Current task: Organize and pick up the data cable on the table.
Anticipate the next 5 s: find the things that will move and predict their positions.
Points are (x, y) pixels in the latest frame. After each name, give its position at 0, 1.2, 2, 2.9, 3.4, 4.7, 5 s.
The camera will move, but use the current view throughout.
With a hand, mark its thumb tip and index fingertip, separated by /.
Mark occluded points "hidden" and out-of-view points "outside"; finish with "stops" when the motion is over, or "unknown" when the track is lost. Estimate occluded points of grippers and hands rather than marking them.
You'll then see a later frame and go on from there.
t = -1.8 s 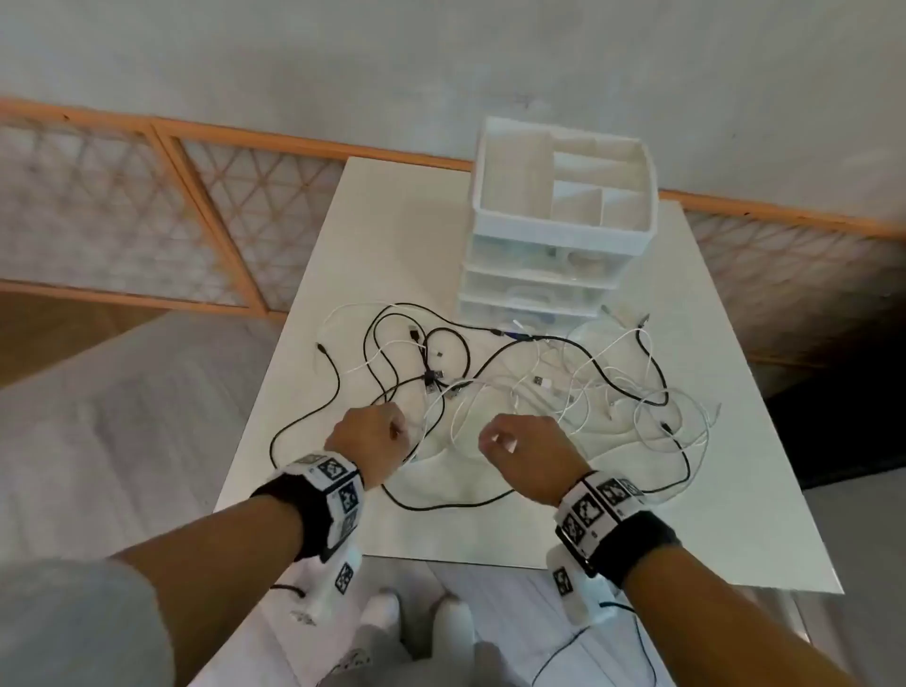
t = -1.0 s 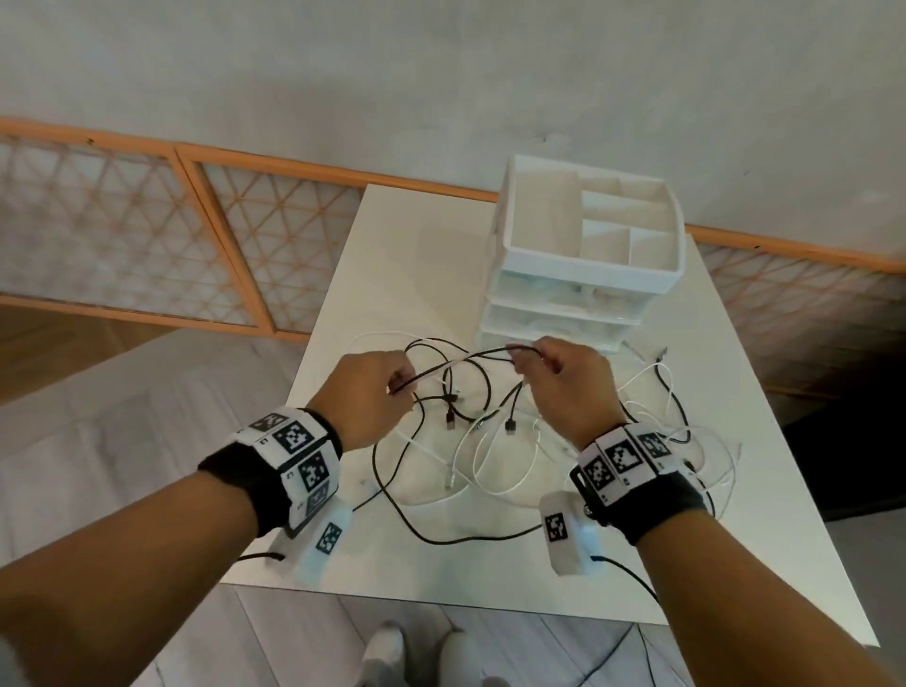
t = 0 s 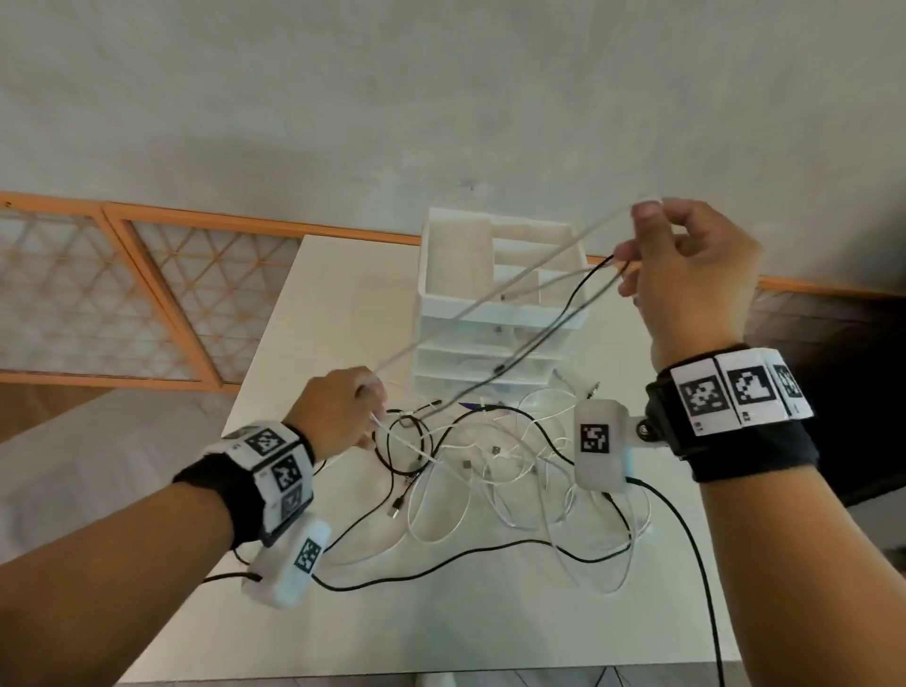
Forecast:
bunch of black and white data cables: (474, 432) (492, 449) (499, 457) (475, 451) (493, 438) (503, 457) (499, 469)
left hand: (370, 389)/(386, 404) (492, 269)/(505, 281) (520, 352)/(507, 372) (385, 362)/(400, 379) (477, 349)/(476, 386) (488, 355)/(492, 390) (495, 377)/(499, 407)
right hand: (648, 197)/(639, 210) (611, 272)/(576, 346) (530, 385)/(519, 385) (539, 445)/(530, 430) (605, 241)/(583, 223) (520, 381)/(521, 312) (494, 388)/(483, 361)

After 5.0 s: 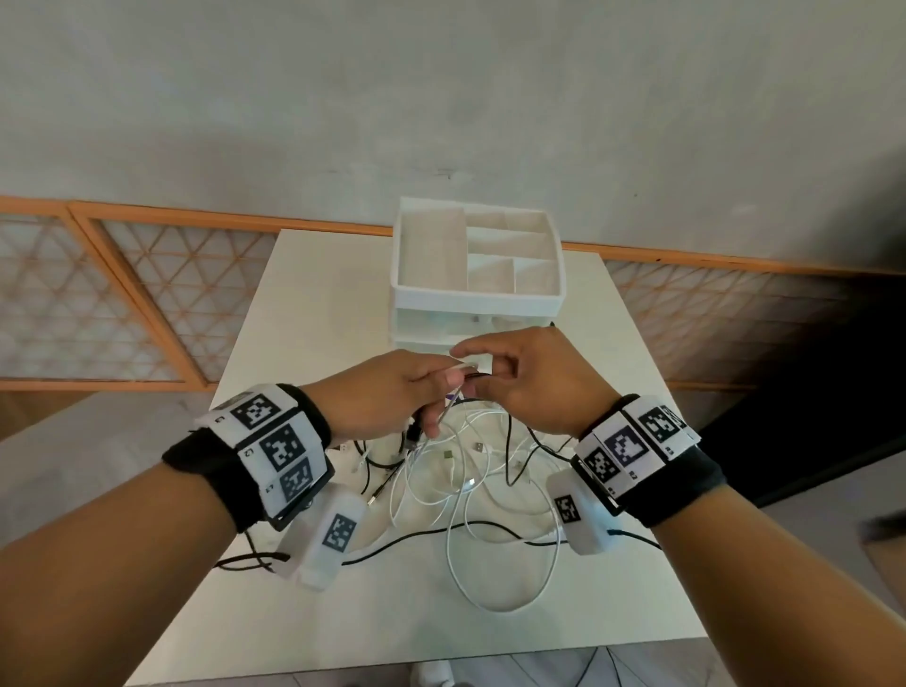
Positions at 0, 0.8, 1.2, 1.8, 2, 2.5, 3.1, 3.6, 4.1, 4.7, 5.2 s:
bunch of black and white data cables: (471, 460) (472, 451) (457, 440) (497, 427) (509, 415) (478, 429) (459, 429) (451, 427) (461, 423) (438, 437) (459, 421)
left hand: (464, 368)/(470, 398) (372, 421)/(380, 447) (386, 385)/(396, 406) (429, 285)/(435, 294) (474, 324)/(479, 338) (379, 369)/(387, 385) (459, 347)/(438, 376) (352, 367)/(343, 406) (343, 392)/(370, 380) (423, 355)/(418, 386) (383, 382)/(375, 416)
right hand: (465, 379)/(454, 352) (555, 340)/(570, 302) (468, 470)/(472, 424) (506, 316)/(494, 315) (563, 235)/(553, 222) (608, 225)/(609, 205) (510, 311)/(487, 303) (607, 241)/(612, 258) (596, 272)/(604, 261) (458, 403)/(442, 398) (564, 341)/(573, 347)

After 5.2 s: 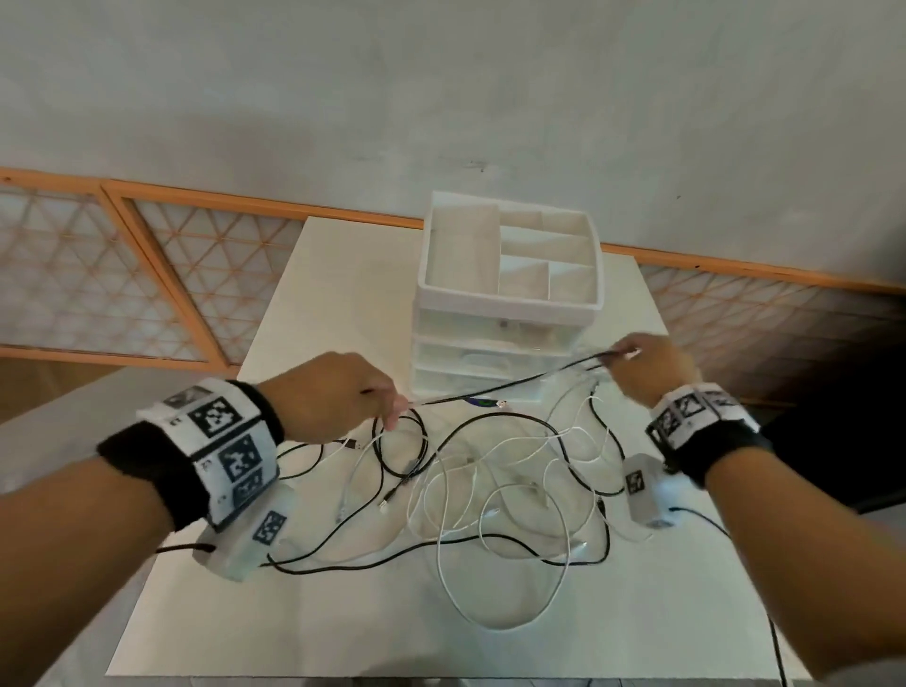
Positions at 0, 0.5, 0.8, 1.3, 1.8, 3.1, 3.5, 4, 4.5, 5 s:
bunch of black and white data cables: (481, 432) (488, 434) (495, 431) (466, 458) (474, 447) (459, 409) (451, 419) (483, 401) (479, 407) (482, 424)
left hand: (405, 389)/(395, 424) (383, 372)/(375, 394) (386, 367)/(385, 384) (473, 374)/(475, 401) (397, 425)/(386, 442) (421, 346)/(426, 353) (467, 338)/(465, 355) (423, 301)/(421, 340) (474, 299)/(469, 294) (444, 363)/(431, 382)
right hand: (597, 353)/(607, 360) (604, 378)/(603, 377) (637, 303)/(660, 280) (469, 439)/(474, 420) (481, 506)/(471, 482) (513, 355)/(515, 373) (460, 336)/(485, 329) (595, 267)/(584, 301) (527, 294)/(526, 333) (613, 228)/(593, 271)

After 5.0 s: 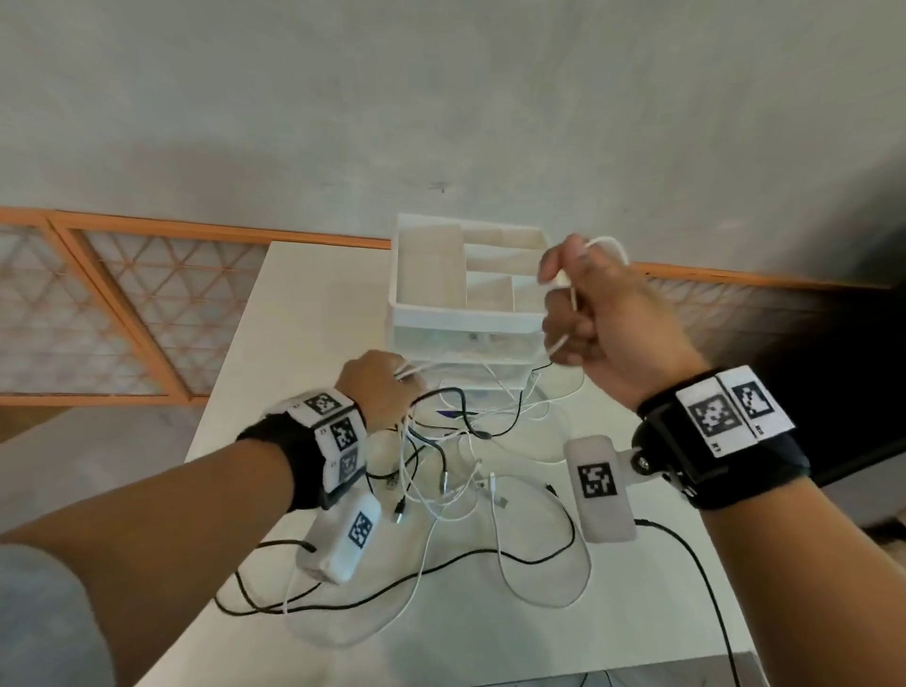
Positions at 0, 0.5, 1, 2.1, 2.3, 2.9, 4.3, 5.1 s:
left hand: (420, 377)/(408, 396) (492, 399)/(476, 372) (410, 425)/(385, 441) (428, 428)/(417, 428) (410, 370)/(413, 375) (426, 446)/(423, 460) (400, 331)/(408, 358) (394, 274)/(412, 307)
right hand: (566, 244)/(551, 283) (509, 257)/(498, 243) (695, 167)/(693, 156) (655, 72)/(650, 78) (643, 100)/(622, 118) (623, 175)/(635, 159) (622, 337)/(603, 321) (535, 394)/(533, 414)

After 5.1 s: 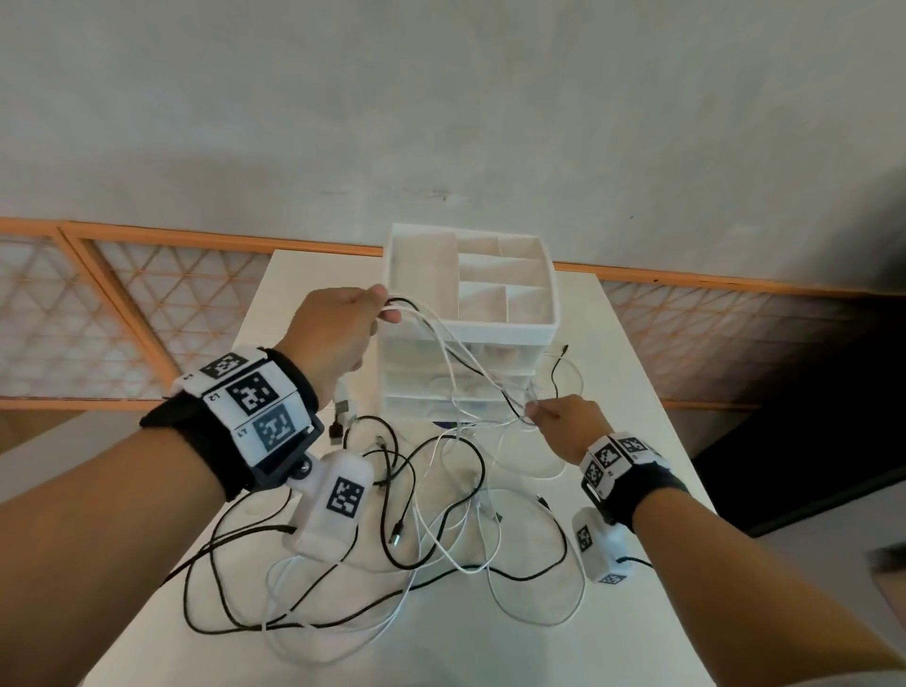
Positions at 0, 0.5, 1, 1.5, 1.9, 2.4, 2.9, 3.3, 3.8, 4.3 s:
bunch of black and white data cables: (446, 432) (452, 429) (436, 425) (454, 422) (422, 451) (419, 442) (434, 442) (456, 429) (449, 423) (459, 415)
left hand: (379, 285)/(398, 319) (438, 281)/(449, 318) (384, 306)/(405, 335) (415, 348)/(421, 382) (369, 440)/(367, 460) (417, 378)/(428, 403) (383, 383)/(391, 393) (436, 410)/(438, 433) (474, 348)/(475, 372) (447, 345)/(453, 380)
right hand: (530, 407)/(529, 427) (506, 389)/(497, 385) (608, 316)/(637, 310) (572, 400)/(579, 406) (477, 505)/(450, 454) (471, 373)/(459, 374) (531, 339)/(533, 310) (620, 283)/(619, 260) (480, 338)/(482, 342) (536, 272)/(559, 282)

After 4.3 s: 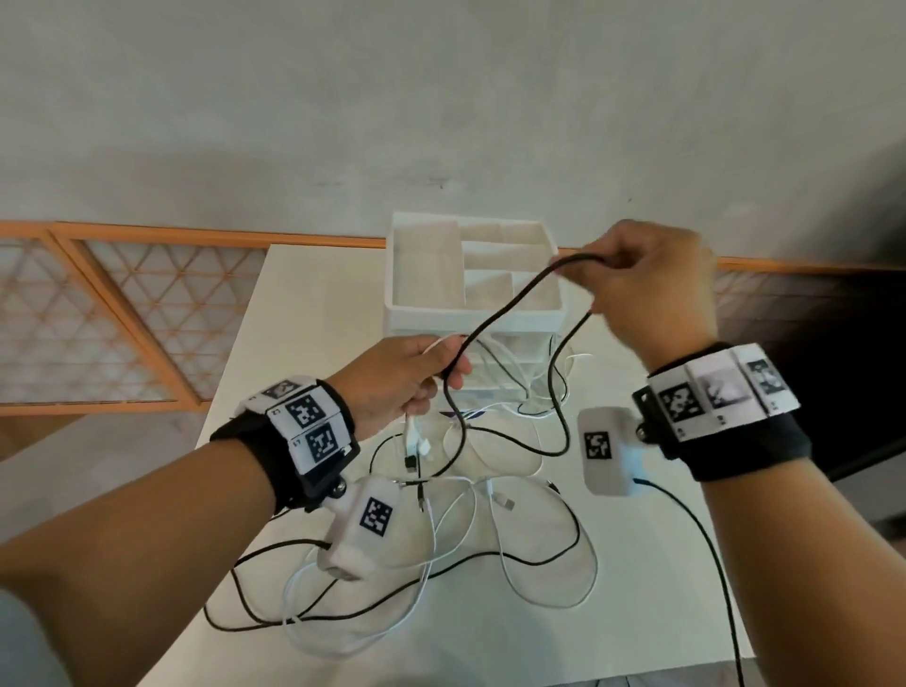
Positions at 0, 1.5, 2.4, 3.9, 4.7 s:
bunch of black and white data cables: (474, 404) (477, 387) (453, 413) (408, 418) (433, 442)
left hand: (458, 334)/(466, 369) (407, 319)/(408, 367) (358, 430)/(360, 457) (360, 365)/(372, 372) (428, 365)/(421, 393)
right hand: (548, 256)/(571, 265) (632, 250)/(671, 194) (567, 382)/(581, 345) (456, 452)/(435, 444) (438, 415)/(452, 395)

